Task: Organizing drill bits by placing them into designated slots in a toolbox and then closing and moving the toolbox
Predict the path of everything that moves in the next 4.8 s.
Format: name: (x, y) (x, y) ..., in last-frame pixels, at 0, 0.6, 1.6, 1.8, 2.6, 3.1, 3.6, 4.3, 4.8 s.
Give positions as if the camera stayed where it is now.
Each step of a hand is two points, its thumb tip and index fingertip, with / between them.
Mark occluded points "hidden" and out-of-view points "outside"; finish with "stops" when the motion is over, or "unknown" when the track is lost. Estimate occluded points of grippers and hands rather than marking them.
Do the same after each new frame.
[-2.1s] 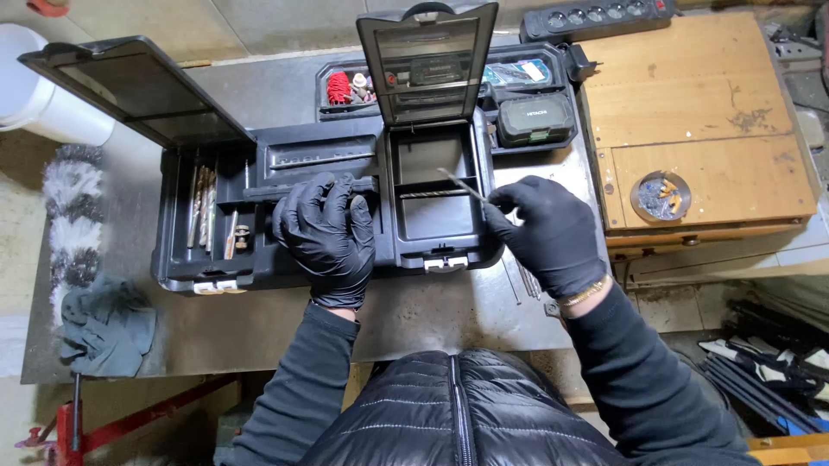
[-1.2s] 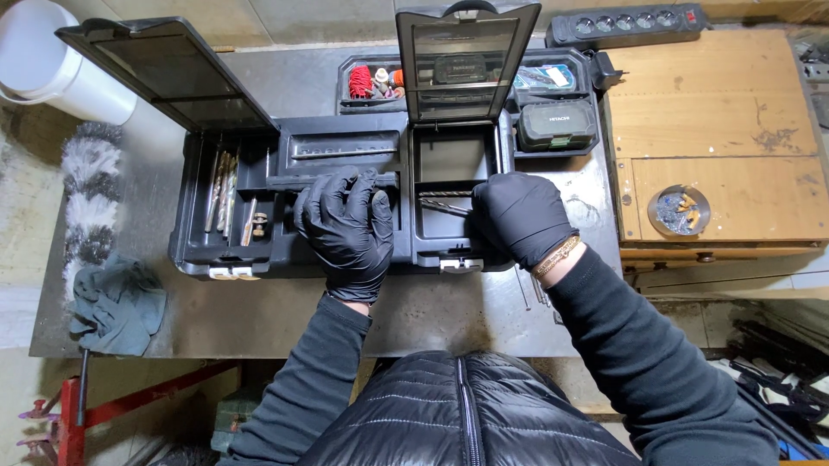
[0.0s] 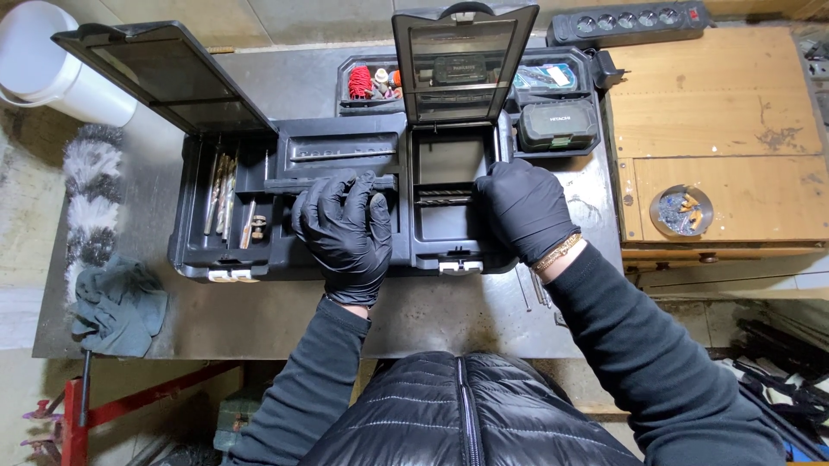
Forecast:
dark twist drill bit: hidden hidden (541, 265) (541, 265) (541, 265) (541, 265) (543, 266) (528, 184) (446, 196)
right hand: (475, 187)/(488, 187) (515, 189)/(512, 180) (536, 289)/(534, 288) (539, 291)/(536, 292) (536, 285)/(540, 291) (535, 284)/(539, 289) (533, 284)/(538, 290) (536, 207)/(543, 208) (471, 210)/(481, 202)

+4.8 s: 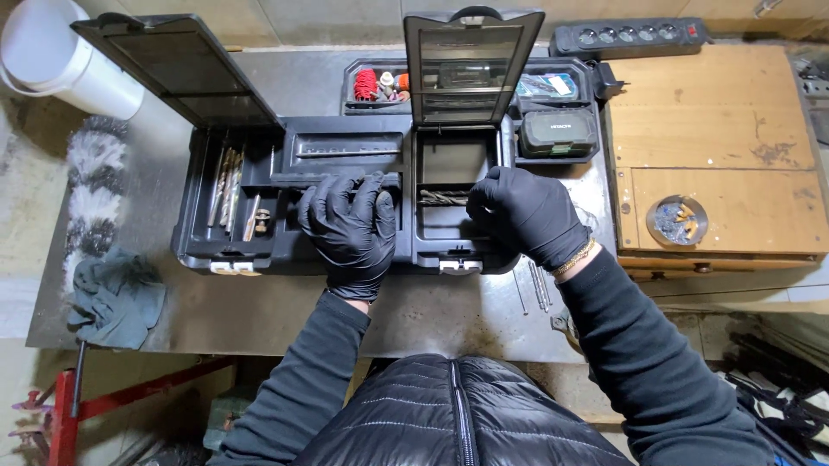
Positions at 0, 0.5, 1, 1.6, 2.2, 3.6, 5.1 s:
steel twist drill bit: (541, 285) (541, 285) (541, 285) (541, 285) (541, 285) (539, 272) (461, 198)
right hand: (471, 213)/(481, 205) (480, 206)/(476, 202) (485, 199)/(473, 201) (494, 190)/(496, 181) (564, 255)/(567, 250) (535, 285)/(539, 291) (486, 206)/(488, 199)

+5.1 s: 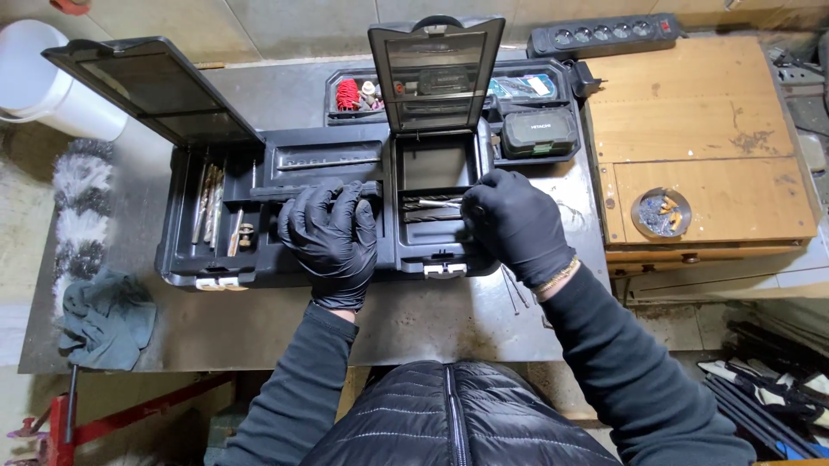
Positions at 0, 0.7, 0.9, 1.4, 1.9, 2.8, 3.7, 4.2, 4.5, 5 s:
steel twist drill bit: (443, 203) (428, 210) (427, 210) (428, 209) (442, 206) stops
slim twist drill bit: hidden hidden hidden hidden (533, 276) (533, 276) (533, 276) (532, 273) (528, 244) (523, 206)
right hand: (470, 209)/(471, 202) (460, 196)/(451, 193) (451, 195)/(448, 186) (461, 197)/(455, 192) (534, 189)/(532, 180) (572, 269)/(572, 264) (536, 284)/(540, 285) (536, 282)/(540, 288) (530, 267)/(533, 271) (530, 223)/(535, 223)

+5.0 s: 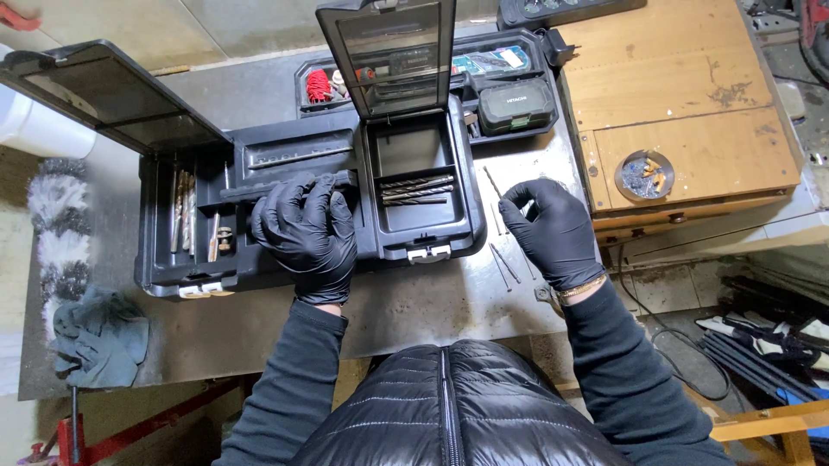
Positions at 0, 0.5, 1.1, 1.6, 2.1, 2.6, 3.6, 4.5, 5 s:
slim twist drill bit: (495, 185) (428, 185) (408, 208) (410, 209) stops
slim dark drill bit: (505, 263) (505, 263) (505, 263) (505, 263) (505, 263) (505, 263) (503, 261) (513, 223) (463, 183)
right hand: (506, 202)/(512, 201) (452, 199)/(454, 184) (434, 188)/(430, 195) (437, 188)/(432, 194) (444, 191)/(432, 191) (526, 172)/(532, 174) (516, 272)/(516, 270) (520, 244)/(521, 246) (483, 198)/(484, 192)

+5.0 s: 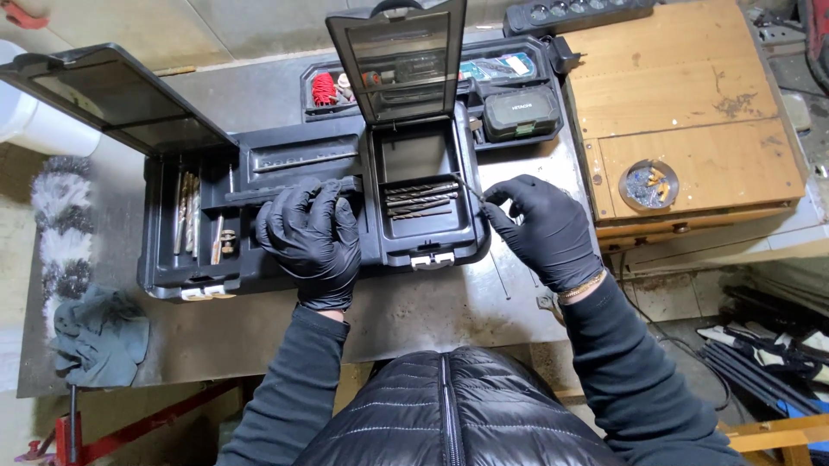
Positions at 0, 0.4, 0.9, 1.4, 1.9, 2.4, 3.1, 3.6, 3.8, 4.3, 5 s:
slim dark drill bit: (468, 189) (422, 205) (409, 220) (411, 223) (419, 224) stops
thin small drill bit: (532, 276) (532, 276) (532, 276) (532, 276) (532, 276) (532, 276) (532, 276) (532, 276) (529, 252) (525, 253) (520, 187)
right hand: (488, 204)/(489, 199) (451, 218)/(450, 203) (437, 205)/(437, 211) (441, 202)/(444, 212) (435, 221)/(438, 205) (557, 196)/(557, 187) (541, 244)/(543, 240) (540, 257)/(535, 259) (543, 262)/(540, 266) (544, 262)/(539, 268) (521, 207)/(523, 200)

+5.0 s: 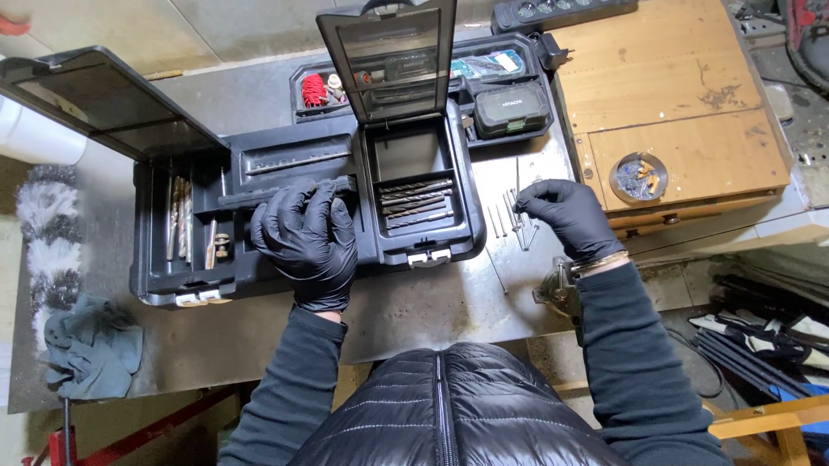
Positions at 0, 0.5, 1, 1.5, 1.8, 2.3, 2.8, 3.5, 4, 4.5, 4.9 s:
thin small drill bit: (517, 180) (450, 178) (411, 218) (404, 221) (404, 221) (403, 220) (419, 216) stops
long thin drill bit: (496, 271) (496, 271) (496, 271) (496, 271) (496, 271) (496, 271) (496, 271) (496, 271) (496, 262) (500, 241) (487, 144)
right hand: (516, 202)/(518, 195) (460, 192)/(462, 172) (437, 214)/(426, 216) (429, 207)/(430, 219) (431, 195)/(431, 207) (426, 194)/(428, 205) (457, 203)/(451, 194) (507, 257)/(508, 256) (505, 272)/(506, 277) (505, 261)/(503, 262) (504, 170)/(507, 164)

